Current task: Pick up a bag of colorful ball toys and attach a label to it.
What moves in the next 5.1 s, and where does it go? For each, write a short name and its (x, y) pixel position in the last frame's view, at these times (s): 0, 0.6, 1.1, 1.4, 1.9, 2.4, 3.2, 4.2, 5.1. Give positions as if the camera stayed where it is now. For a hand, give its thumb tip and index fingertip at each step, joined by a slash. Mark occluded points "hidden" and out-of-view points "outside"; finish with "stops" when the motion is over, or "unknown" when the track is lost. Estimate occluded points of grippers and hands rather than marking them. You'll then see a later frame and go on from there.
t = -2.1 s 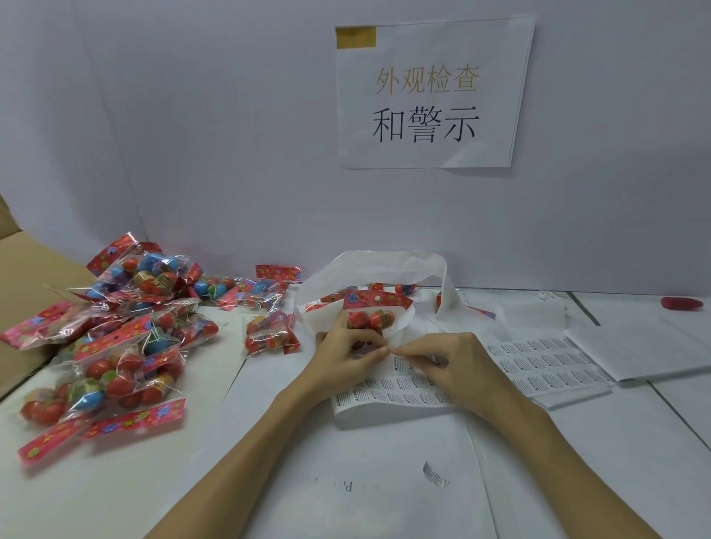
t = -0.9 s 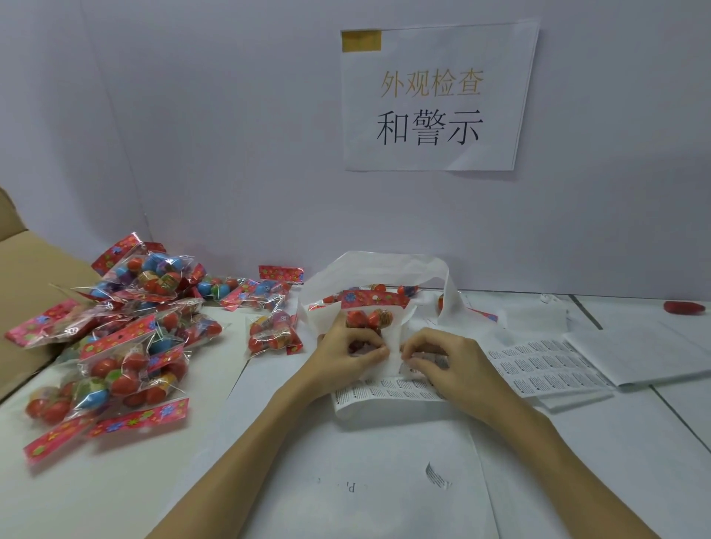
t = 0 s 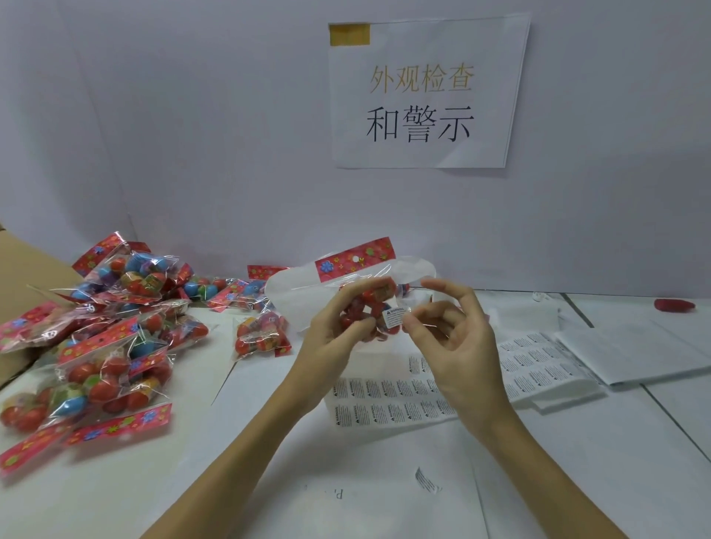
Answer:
bag of mostly red ball toys with red header: (364, 298) (367, 299) (368, 301) (367, 300) (374, 299) (367, 317) (392, 307) (406, 303) hidden
small bag of red and gold ball toys: (262, 336) (262, 336) (262, 336) (262, 336) (262, 336) (262, 336) (262, 336) (262, 336) (271, 323)
small white printed label: (393, 318) (392, 322) (392, 322) (390, 320) (395, 324) (395, 332) (386, 340) (412, 331) hidden
left hand: (368, 322)/(381, 283) (372, 316)/(384, 283) (386, 322)/(385, 282) (382, 321)/(384, 283) (397, 322)/(372, 257) (345, 283)/(335, 267) (379, 311)/(375, 302) (370, 307)/(388, 297) (271, 316)/(232, 313)
right hand: (404, 316)/(423, 284) (403, 320)/(416, 292) (401, 324)/(411, 299) (423, 306)/(432, 293) (400, 320)/(389, 331) (410, 313)/(390, 332) (432, 303)/(444, 297) (417, 312)/(410, 300) (510, 290)/(482, 292)

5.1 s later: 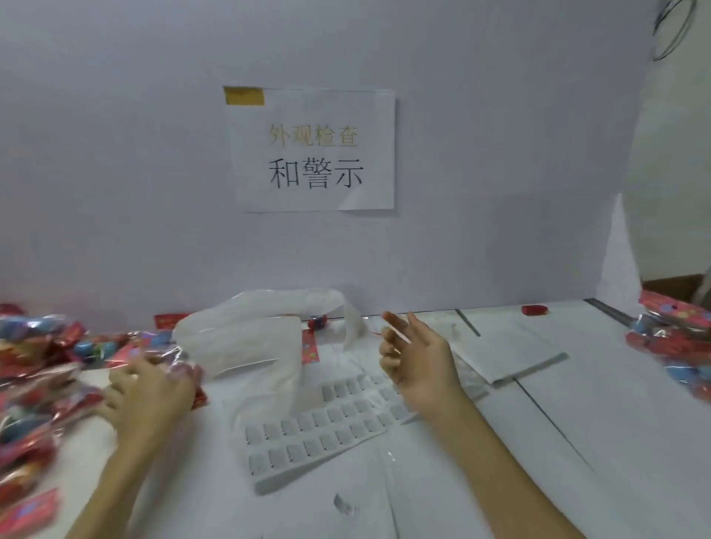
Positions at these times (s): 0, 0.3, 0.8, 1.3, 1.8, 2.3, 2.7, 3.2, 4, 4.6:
small bag of red and gold ball toys: (181, 376) (193, 375) (175, 314) (294, 363) (296, 378) (294, 379) (285, 369) (291, 351) (300, 374) (314, 371)
long white label sheet with trailing backing paper: (344, 413) (331, 419) (327, 401) (322, 409) stops
left hand: (182, 367)/(135, 371) (210, 370)/(182, 364) (192, 322)/(160, 297) (307, 384)/(285, 316) (281, 356)/(285, 346) (263, 346)/(274, 343) (265, 347)/(273, 346) (265, 340)/(258, 338) (274, 350)/(282, 348) (283, 347)/(289, 332)
right hand: (402, 314)/(380, 319) (336, 346)/(309, 372) (289, 402)/(268, 391) (312, 362)/(308, 348) (328, 339)/(309, 348) (306, 364)/(306, 352) (316, 361)/(310, 359) (328, 373)/(309, 342) (339, 341)/(312, 347) (324, 366)/(317, 348)

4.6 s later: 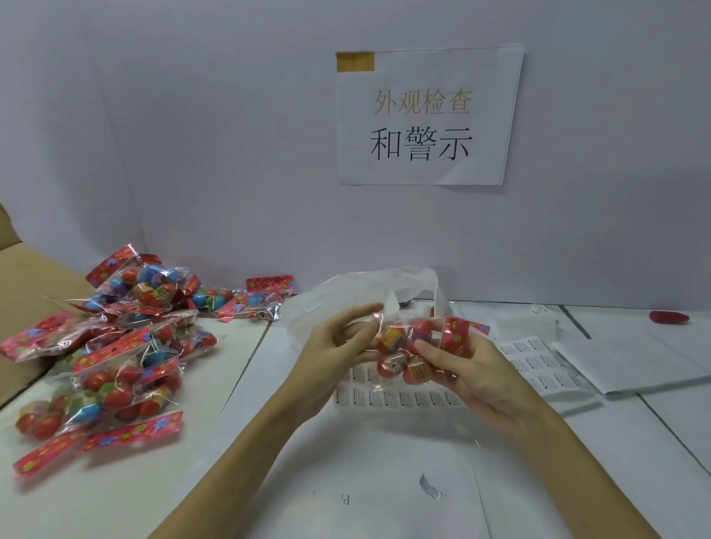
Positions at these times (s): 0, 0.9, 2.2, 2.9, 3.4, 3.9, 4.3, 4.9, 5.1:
small bag of red and gold ball toys: (417, 348) (405, 329) (373, 314) (382, 329) (373, 326) (368, 323) (376, 320) (389, 342) (389, 342)
long white label sheet with trailing backing paper: (422, 389) (422, 389) (418, 392) (414, 390) (411, 387) (408, 387) (407, 393) stops
left hand: (379, 320)/(383, 306) (393, 343)/(391, 313) (381, 351)/(376, 346) (375, 351)/(375, 355) (367, 350)/(369, 362) (363, 349)/(367, 361) (377, 373)/(374, 362) (377, 361)/(378, 362) (373, 359)/(375, 363)
right hand: (420, 345)/(411, 326) (426, 326)/(419, 320) (407, 362)/(407, 335) (411, 364)/(406, 357) (408, 364)/(396, 360) (409, 366)/(394, 359) (402, 374)/(393, 366) stops

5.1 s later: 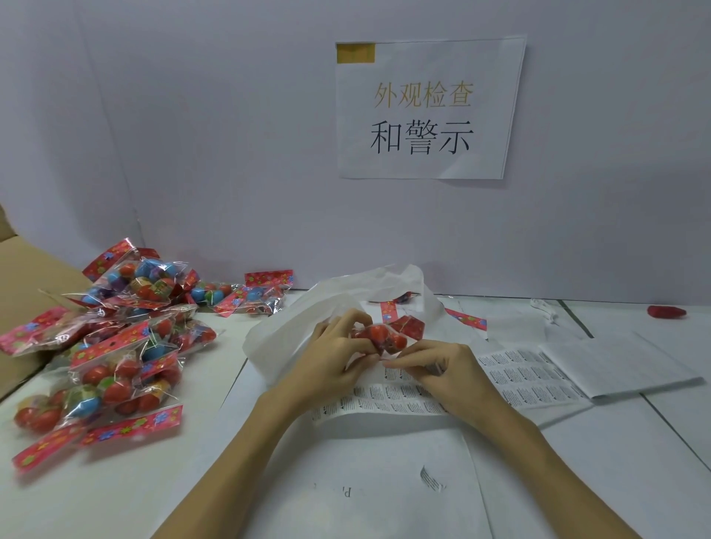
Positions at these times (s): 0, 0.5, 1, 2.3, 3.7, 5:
small bag of red and gold ball toys: (389, 336) (387, 334) (382, 331) (344, 279) (380, 300) (395, 302)
long white label sheet with trailing backing paper: (408, 390) (407, 390) (406, 390) (416, 391) (422, 403) (434, 418)
small white printed label: hidden (390, 373) (391, 371) (427, 311) (401, 326) hidden
left hand: (373, 353)/(375, 357) (372, 354)/(374, 359) (371, 355)/(372, 359) (352, 301)/(351, 274) (395, 326)/(387, 311) (376, 302)/(372, 298)
right hand: (405, 367)/(389, 361) (412, 369)/(390, 369) (401, 368)/(393, 355) (434, 314)/(446, 283) (413, 324)/(438, 302) (409, 330)/(413, 305)

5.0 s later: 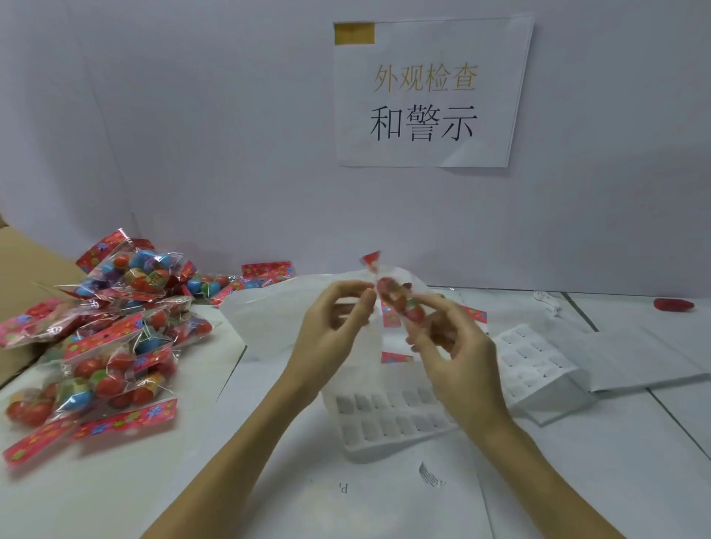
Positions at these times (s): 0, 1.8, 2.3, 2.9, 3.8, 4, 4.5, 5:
bag of blue, red and gold ball toys: (136, 266) (136, 266) (136, 266) (187, 283) (231, 273) (254, 251) (393, 317) (398, 344)
long white label sheet with trailing backing paper: (420, 406) (420, 406) (420, 406) (420, 406) (420, 406) (429, 419) (444, 411) (444, 411)
left hand: (374, 294)/(371, 290) (305, 277)/(308, 272) (230, 311)/(206, 287) (217, 284)/(228, 280) (222, 261)/(220, 261) (232, 237)/(225, 243) (361, 299)/(364, 297) (376, 306)/(368, 301)
right hand: (408, 323)/(413, 298) (478, 293)/(437, 298) (415, 329)/(382, 350) (413, 332)/(385, 353) (410, 331)/(382, 350) (394, 345)/(363, 340) (401, 362)/(388, 357) (417, 325)/(407, 318)

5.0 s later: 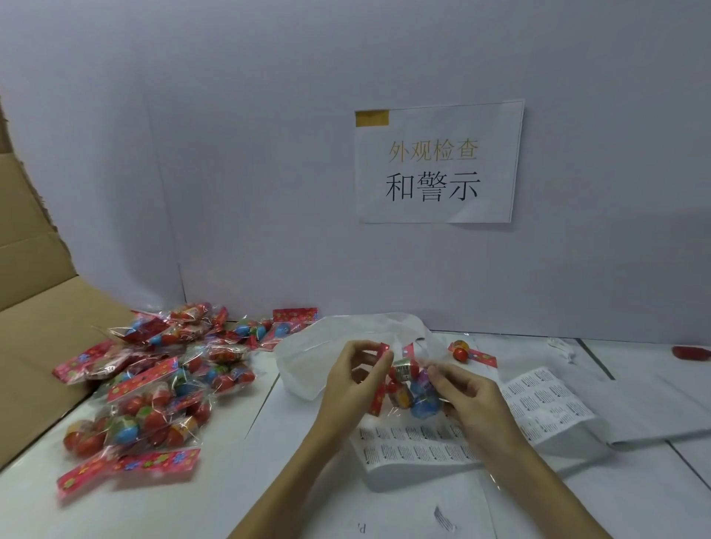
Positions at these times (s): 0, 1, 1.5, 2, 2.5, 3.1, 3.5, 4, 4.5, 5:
bag of blue, red and gold ball toys: (411, 387) (407, 399) (399, 369) (396, 383) (397, 382) (396, 365) (395, 371) (391, 350) (374, 349) (392, 368)
long white label sheet with trailing backing paper: (450, 439) (450, 439) (450, 439) (450, 439) (450, 439) (450, 439) (450, 439) (450, 439) (442, 418) (430, 426)
left hand: (391, 351)/(384, 346) (383, 357)/(390, 364) (381, 346)/(392, 348) (392, 356)/(394, 360) (379, 351)/(376, 345) (373, 348)/(373, 335) (374, 347)/(374, 335) (402, 355)/(375, 346) (368, 363)/(393, 362) (401, 408)/(408, 386)
right hand: (429, 370)/(420, 363) (425, 369)/(407, 378) (428, 377)/(408, 365) (430, 369)/(415, 364) (435, 371)/(422, 361) (436, 360)/(446, 321) (430, 375)/(420, 365) (418, 382)/(403, 356) (443, 398)/(430, 368) (431, 399)/(420, 392)

